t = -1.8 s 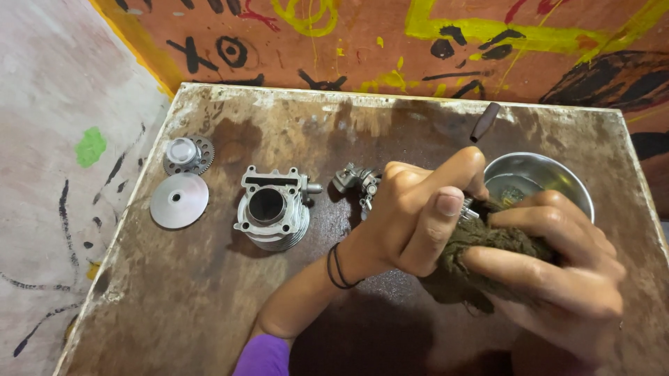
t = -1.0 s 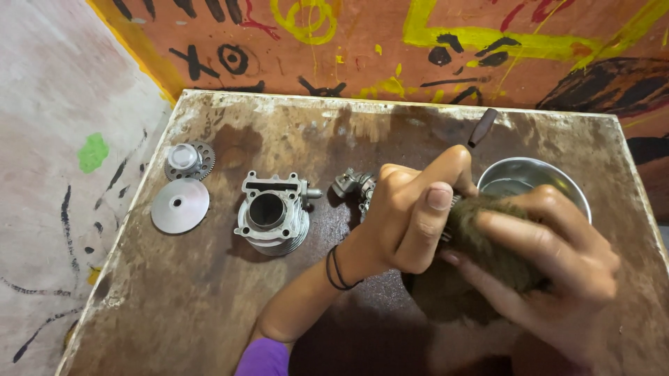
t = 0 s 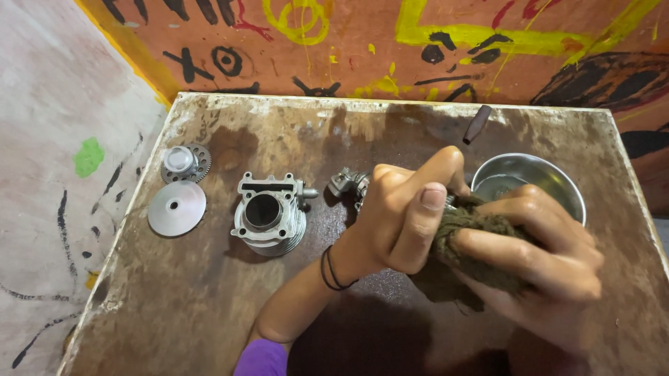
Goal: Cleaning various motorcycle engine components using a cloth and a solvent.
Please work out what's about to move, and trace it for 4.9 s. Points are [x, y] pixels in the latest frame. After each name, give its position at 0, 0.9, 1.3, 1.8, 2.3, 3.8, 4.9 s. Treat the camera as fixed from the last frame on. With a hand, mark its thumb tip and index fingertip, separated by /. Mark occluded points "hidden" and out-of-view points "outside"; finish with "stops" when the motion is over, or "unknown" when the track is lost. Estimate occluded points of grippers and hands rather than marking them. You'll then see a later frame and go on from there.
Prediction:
metal double gear: [447, 207] [447, 228] [445, 229] [447, 228] [440, 225] [452, 206] [396, 183]
olive green cloth: [473, 248] [484, 255] [481, 255] [481, 252] [477, 250] [473, 250] [457, 257]
left hand: [446, 180]/[456, 191] [451, 184]/[463, 193] [449, 189]/[452, 202] [449, 190]/[453, 201] [446, 185]/[449, 194] [448, 176]/[453, 192] [349, 135]/[402, 159]
right hand: [443, 266]/[461, 230] [449, 253]/[480, 216] [444, 254]/[482, 208] [452, 254]/[491, 205] [444, 253]/[474, 205] [444, 252]/[465, 224] [440, 249]/[432, 212]

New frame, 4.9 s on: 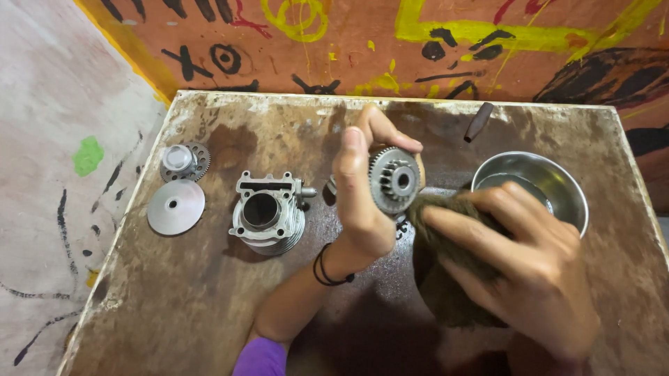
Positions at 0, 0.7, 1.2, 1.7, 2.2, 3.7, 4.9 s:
metal double gear: [394, 182] [418, 193] [418, 190] [412, 187] [415, 187] [422, 192] [410, 191]
olive green cloth: [456, 256] [460, 228] [457, 229] [455, 223] [456, 225] [473, 240] [447, 230]
left hand: [346, 133]/[401, 157] [375, 148]/[427, 171] [374, 142]/[425, 172] [369, 138]/[421, 168] [369, 137]/[417, 157] [377, 139]/[430, 162] [362, 146]/[416, 161]
right hand: [439, 248]/[431, 210] [444, 248]/[448, 215] [437, 243]/[443, 216] [434, 239]/[439, 219] [434, 236]/[441, 219] [435, 227]/[468, 196] [434, 248]/[426, 228]

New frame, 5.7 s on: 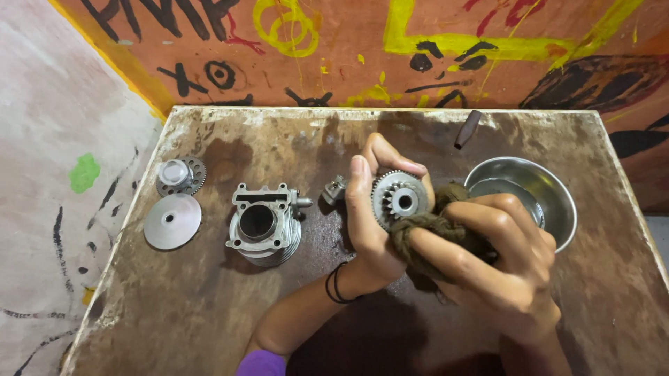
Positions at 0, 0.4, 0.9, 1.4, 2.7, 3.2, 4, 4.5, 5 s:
metal double gear: [399, 202] [398, 200] [399, 200] [398, 199] [407, 205] [406, 207] [427, 223] [423, 213] [408, 216]
olive green cloth: [437, 237] [439, 237] [437, 237] [429, 237] [453, 240] [452, 235] [459, 251] [453, 241] [441, 237]
left hand: [354, 157]/[404, 172] [353, 156]/[405, 172] [354, 155]/[408, 172] [355, 156]/[405, 179] [380, 154]/[423, 188] [380, 157]/[420, 190] [427, 190]/[435, 207] [404, 201]/[441, 184] [389, 173]/[439, 164]
right hand: [418, 250]/[415, 234] [418, 247]/[420, 229] [416, 249]/[417, 234] [415, 253]/[410, 236] [422, 239]/[443, 210] [422, 238]/[444, 198] [428, 260]/[451, 229] [428, 242]/[453, 204] [437, 241]/[443, 198]

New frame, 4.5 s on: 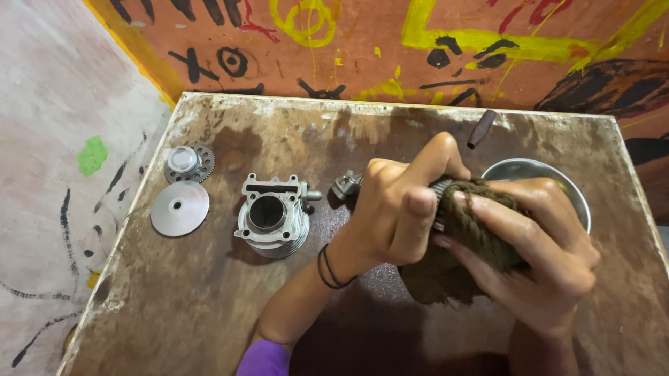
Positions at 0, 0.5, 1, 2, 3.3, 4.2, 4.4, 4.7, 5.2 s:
metal double gear: [441, 205] [427, 206] [436, 193] [421, 185] [503, 174] [455, 175] [458, 177] [461, 181] [460, 185]
olive green cloth: [468, 235] [455, 230] [454, 225] [444, 231] [523, 203] [494, 215] [492, 208] [491, 216] [494, 218]
left hand: [427, 190]/[458, 176] [412, 161]/[459, 155] [440, 137]/[463, 145] [405, 130]/[449, 125] [501, 209]/[500, 141] [454, 152]/[456, 148] [459, 153]/[456, 154] [451, 149]/[455, 157] [456, 156]/[455, 164]
right hand: [441, 235]/[472, 197] [450, 235]/[460, 191] [442, 210]/[475, 172] [430, 229]/[445, 162] [541, 166]/[550, 157] [468, 207]/[514, 197] [458, 214]/[503, 162] [466, 209]/[507, 189] [459, 207]/[521, 185]

